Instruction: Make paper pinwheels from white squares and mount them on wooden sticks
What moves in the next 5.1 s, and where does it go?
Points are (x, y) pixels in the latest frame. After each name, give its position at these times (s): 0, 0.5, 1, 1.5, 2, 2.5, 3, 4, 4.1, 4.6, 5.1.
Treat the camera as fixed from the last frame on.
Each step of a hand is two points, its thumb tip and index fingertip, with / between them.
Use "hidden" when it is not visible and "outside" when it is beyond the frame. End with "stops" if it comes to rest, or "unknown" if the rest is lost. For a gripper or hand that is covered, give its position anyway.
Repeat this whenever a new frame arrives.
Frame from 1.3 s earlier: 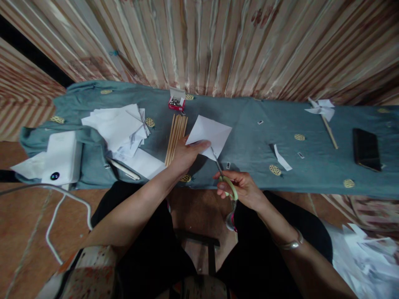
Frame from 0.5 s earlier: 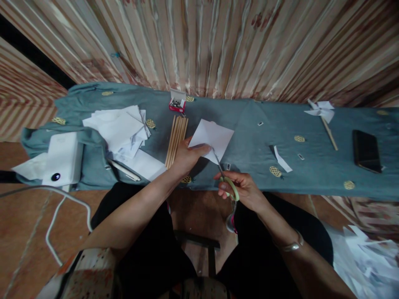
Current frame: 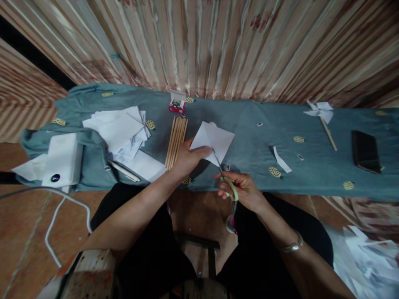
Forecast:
white paper square: (213, 142) (213, 142) (213, 142) (203, 134) (226, 168) (224, 157) (210, 137) (212, 140) (212, 140) (213, 142) (214, 143)
green-handled scissors: (223, 175) (223, 176) (223, 176) (235, 176) (250, 157) (249, 155) (230, 176) (225, 176) stops
left hand: (213, 150)/(209, 143) (214, 150)/(208, 143) (214, 150)/(208, 143) (207, 143)/(202, 138) (219, 171)/(219, 167) (222, 160)/(219, 152) (208, 138)/(205, 136) (210, 141)/(206, 140) (210, 141)/(206, 140) (211, 143)/(208, 142) (212, 144)/(208, 143)
right hand: (217, 185)/(214, 181) (216, 185)/(215, 182) (215, 185)/(215, 181) (231, 186)/(226, 181) (236, 166)/(239, 159) (232, 163)/(237, 161) (227, 186)/(219, 183) (218, 187)/(216, 185) stops

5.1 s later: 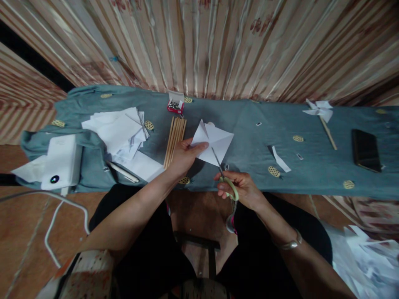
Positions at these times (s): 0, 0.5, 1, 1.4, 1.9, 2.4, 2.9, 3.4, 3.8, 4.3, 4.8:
white paper square: (212, 143) (212, 143) (216, 151) (226, 172) (222, 168) (224, 158) (220, 154) (207, 140) (212, 145) stops
green-handled scissors: (223, 175) (223, 176) (252, 171) (260, 162) (251, 165) (250, 160) (243, 164) (228, 182) stops
left hand: (210, 144)/(207, 143) (210, 145)/(207, 144) (213, 152)/(210, 150) (225, 172)/(221, 169) (222, 167)/(218, 154) (223, 166)/(220, 149) (219, 157)/(215, 156) (208, 143)/(204, 142) (212, 148)/(208, 146) stops
right hand: (215, 185)/(215, 183) (215, 187)/(214, 183) (247, 178)/(239, 175) (241, 171)/(244, 159) (234, 174)/(238, 165) (232, 167)/(239, 159) (227, 169)/(231, 165) (220, 194)/(216, 187) (220, 190)/(216, 185) (220, 192)/(216, 186) (220, 191)/(219, 188)

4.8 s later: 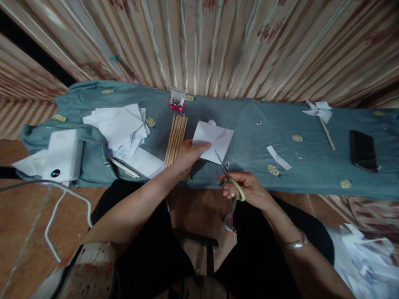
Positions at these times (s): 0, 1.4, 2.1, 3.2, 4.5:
white paper square: (213, 142) (214, 144) (214, 144) (224, 159) (219, 162)
green-handled scissors: (227, 176) (227, 175) (262, 167) (278, 152) (278, 152)
green and white glue stick: (204, 133) (204, 133) (204, 133) (204, 133) (219, 133)
white glue stick cap: (195, 142) (195, 142) (195, 142) (195, 142) (204, 140)
left hand: (213, 146)/(209, 143) (214, 148)/(210, 146) (214, 148)/(211, 145) (219, 172)/(220, 160) (207, 139)/(207, 133)
right hand: (221, 187)/(219, 184) (219, 189)/(219, 183) (252, 175)/(259, 165) (226, 174)/(228, 160) (226, 153)/(223, 148)

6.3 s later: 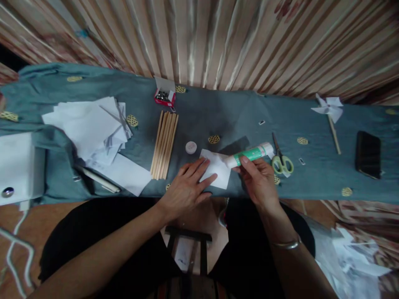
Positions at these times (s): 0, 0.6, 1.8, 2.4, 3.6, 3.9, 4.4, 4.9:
green and white glue stick: (249, 155) (234, 160) (224, 162) (232, 164) (227, 162) (229, 162) (259, 153) (244, 153)
left hand: (210, 194)/(216, 177) (212, 195)/(218, 177) (213, 195)/(218, 178) (212, 196)/(218, 179) (211, 196)/(218, 178) (211, 196)/(218, 179) (212, 192)/(217, 173) (192, 153)/(195, 142)
right hand: (241, 158)/(241, 159) (221, 169)/(225, 158) (215, 173)/(217, 162) (220, 174)/(224, 163) (217, 170)/(219, 162) (219, 173)/(221, 164) (254, 152)/(253, 154) (246, 150)/(239, 151)

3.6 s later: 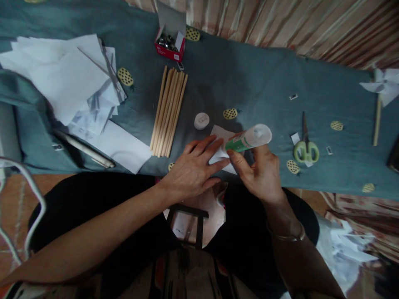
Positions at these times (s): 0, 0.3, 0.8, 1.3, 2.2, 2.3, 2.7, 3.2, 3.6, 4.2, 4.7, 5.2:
green and white glue stick: (246, 141) (248, 142) (289, 132) (267, 132) (251, 134) (250, 134) (243, 131) (199, 96) (205, 99) (202, 102) stops
white glue stick cap: (201, 121) (201, 121) (201, 121) (202, 119) (219, 134) (220, 134) (218, 131) (184, 102) (185, 109) (186, 117) stops
left hand: (218, 179)/(229, 161) (218, 179)/(229, 161) (221, 175)/(230, 155) (201, 126)/(205, 113) (222, 145)/(216, 129) (222, 146)/(217, 129) (221, 143)/(219, 125) (192, 108)/(192, 95) (209, 133)/(208, 115) (222, 167)/(222, 165) (221, 174)/(224, 171) (222, 174)/(227, 173)
right hand: (230, 151)/(233, 142) (233, 154)/(235, 144) (286, 131)/(281, 134) (276, 127)/(262, 129) (255, 134)/(252, 135) (254, 134)/(250, 135) (246, 130)/(243, 132) (245, 129)/(241, 121) (247, 154)/(240, 150) (238, 176)/(234, 159) (233, 171)/(231, 171) (232, 167)/(232, 166)

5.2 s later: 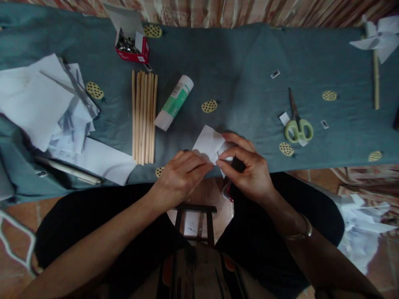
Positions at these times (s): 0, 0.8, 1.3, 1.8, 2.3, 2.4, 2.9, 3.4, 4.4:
left hand: (209, 172)/(214, 169) (210, 176)/(216, 175) (210, 172)/(214, 171) (210, 171)/(214, 167) (210, 170)/(214, 167) (210, 170)/(214, 167) (209, 167)/(212, 163) (199, 159)/(202, 155) (199, 158)/(202, 154)
right hand: (219, 163)/(219, 161) (220, 165)/(219, 167) (218, 163)/(219, 162) (219, 161)/(219, 162) (221, 162)/(211, 158) (223, 162)/(210, 158) (230, 159)/(220, 149) (227, 163)/(217, 152) (221, 162)/(203, 150)

